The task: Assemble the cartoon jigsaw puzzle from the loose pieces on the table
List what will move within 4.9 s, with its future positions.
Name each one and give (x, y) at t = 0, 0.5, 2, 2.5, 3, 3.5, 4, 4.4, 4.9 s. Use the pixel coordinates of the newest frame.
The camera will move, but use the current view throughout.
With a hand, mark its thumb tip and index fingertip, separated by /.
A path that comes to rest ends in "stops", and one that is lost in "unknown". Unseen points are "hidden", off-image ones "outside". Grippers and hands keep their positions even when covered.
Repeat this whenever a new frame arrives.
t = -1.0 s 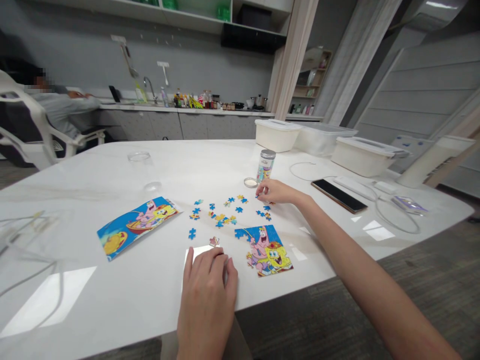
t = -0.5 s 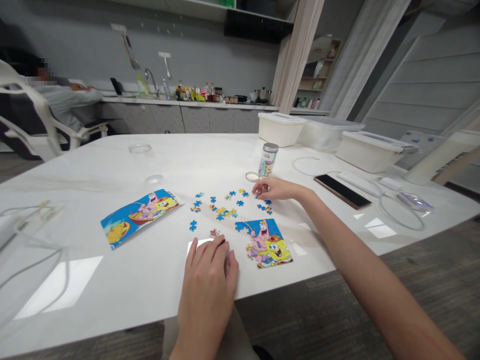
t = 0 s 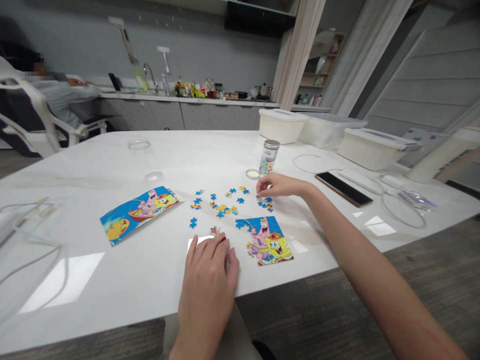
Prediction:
blue jigsaw piece with multicolored markings: (259, 198) (248, 202) (244, 232) (245, 235) (245, 238) (246, 239) (245, 239) (244, 229) (244, 225)
left hand: (230, 251)/(233, 245) (229, 251)/(233, 244) (230, 251)/(234, 245) (244, 261)/(250, 257) (248, 263)/(252, 258) (249, 264)/(252, 259) stops
right hand: (259, 198)/(259, 197) (249, 203)/(247, 202) (250, 230)/(243, 234) (250, 234)/(246, 237) (250, 237)/(245, 240) (251, 237)/(246, 241) (250, 237)/(246, 240) (246, 231)/(246, 231) (244, 226)/(246, 226)

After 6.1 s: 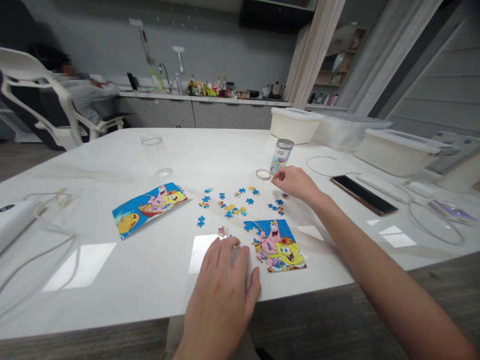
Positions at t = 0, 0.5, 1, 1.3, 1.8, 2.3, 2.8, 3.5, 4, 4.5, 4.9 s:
blue jigsaw piece with multicolored markings: hidden (282, 182) (285, 197) (285, 197) (261, 210) (256, 222) (255, 230) (252, 233) stops
left hand: (251, 267)/(251, 258) (252, 268)/(252, 257) (250, 268)/(251, 256) (252, 267)/(251, 255) (252, 267)/(251, 255) (252, 268)/(257, 251) (258, 269)/(264, 250) stops
right hand: (275, 182)/(273, 183) (284, 185)/(276, 182) (287, 197)/(285, 197) (287, 200)/(285, 198) (262, 210)/(261, 210) (257, 219)/(251, 219) (255, 225)/(249, 228) (253, 230)/(248, 233) stops

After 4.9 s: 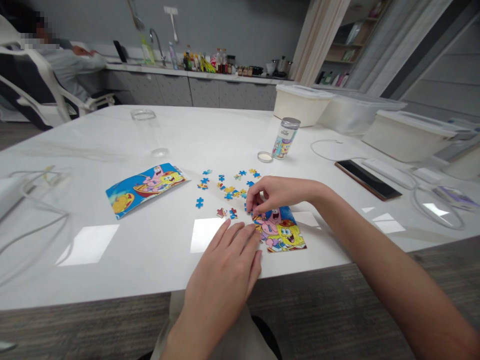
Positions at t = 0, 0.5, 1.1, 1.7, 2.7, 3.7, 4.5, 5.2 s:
left hand: (259, 250)/(265, 231) (259, 250)/(265, 233) (254, 249)/(256, 240) stops
right hand: (254, 216)/(250, 215) (254, 212)/(249, 212) (256, 205)/(255, 206) (259, 209)/(259, 207) (255, 209)/(252, 208) stops

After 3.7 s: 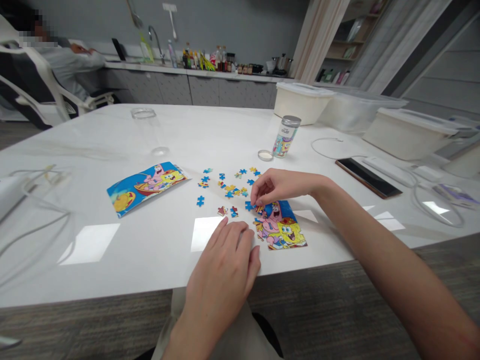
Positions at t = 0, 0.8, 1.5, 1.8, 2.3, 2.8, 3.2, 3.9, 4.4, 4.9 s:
blue jigsaw piece with multicolored markings: (258, 209) (256, 209) (257, 211) (254, 212) (254, 216) (253, 218) (249, 218) (250, 218) (249, 218) (247, 215)
left hand: (254, 247)/(257, 242) (255, 247)/(258, 241) (255, 247)/(257, 239) (255, 246)/(256, 238) (255, 246)/(257, 237) (254, 246)/(262, 226) (252, 245)/(258, 224) (251, 247)/(258, 227) (250, 247)/(258, 223) (251, 245)/(257, 221)
right hand: (257, 209)/(253, 208) (256, 208)/(250, 209) (255, 209)/(253, 210) (255, 212)/(248, 215) (254, 218)/(250, 211) (252, 217)/(250, 212) (248, 216)/(245, 211) (244, 216)/(244, 212) stops

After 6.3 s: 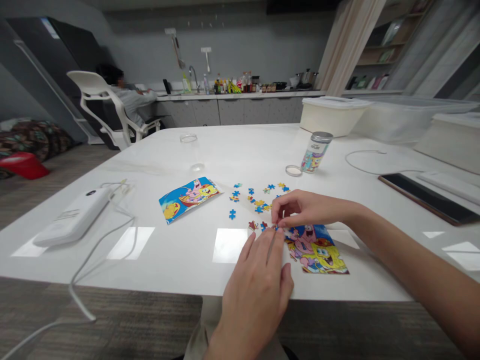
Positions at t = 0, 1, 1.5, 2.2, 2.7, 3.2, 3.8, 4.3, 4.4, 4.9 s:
blue jigsaw piece with multicolored markings: (277, 227) (284, 239) (285, 247) (283, 249) stops
left hand: (286, 262)/(288, 232) (272, 260)/(270, 285) (280, 266)/(288, 253) (281, 267)/(286, 259) (278, 268)/(285, 261) (279, 267)/(285, 262) (280, 266)/(284, 256) (276, 268)/(287, 248) (275, 264)/(284, 240) (240, 182)/(235, 187)
right hand: (278, 229)/(277, 228) (286, 238)/(279, 239) (286, 245)/(286, 244) (284, 246)/(282, 242) (289, 255)/(287, 248) (287, 254)/(286, 248) (281, 196)/(281, 198) (308, 171)/(305, 173) (308, 171)/(305, 173) (294, 183)/(290, 186)

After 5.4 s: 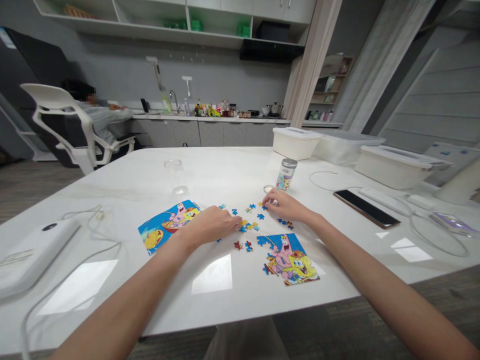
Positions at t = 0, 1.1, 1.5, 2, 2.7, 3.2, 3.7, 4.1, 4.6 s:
small mostly blue jigsaw piece: (289, 217) (289, 217) (289, 217) (288, 217) (282, 213) (257, 218) (253, 222) stops
left hand: (236, 224)/(232, 224) (234, 223)/(235, 225) (241, 224)/(237, 224) (239, 224)/(234, 228) (239, 227)/(234, 229) (248, 228)/(246, 217) (251, 226)/(248, 215) (251, 226)/(251, 214) (250, 225)/(247, 219)
right hand: (267, 205)/(263, 207) (279, 203)/(264, 205) (280, 203)/(269, 205) (289, 220)/(285, 215) (280, 217)/(280, 213) (256, 216)/(249, 217) (253, 222)/(249, 217) (256, 227)/(251, 219) (256, 227)/(251, 219)

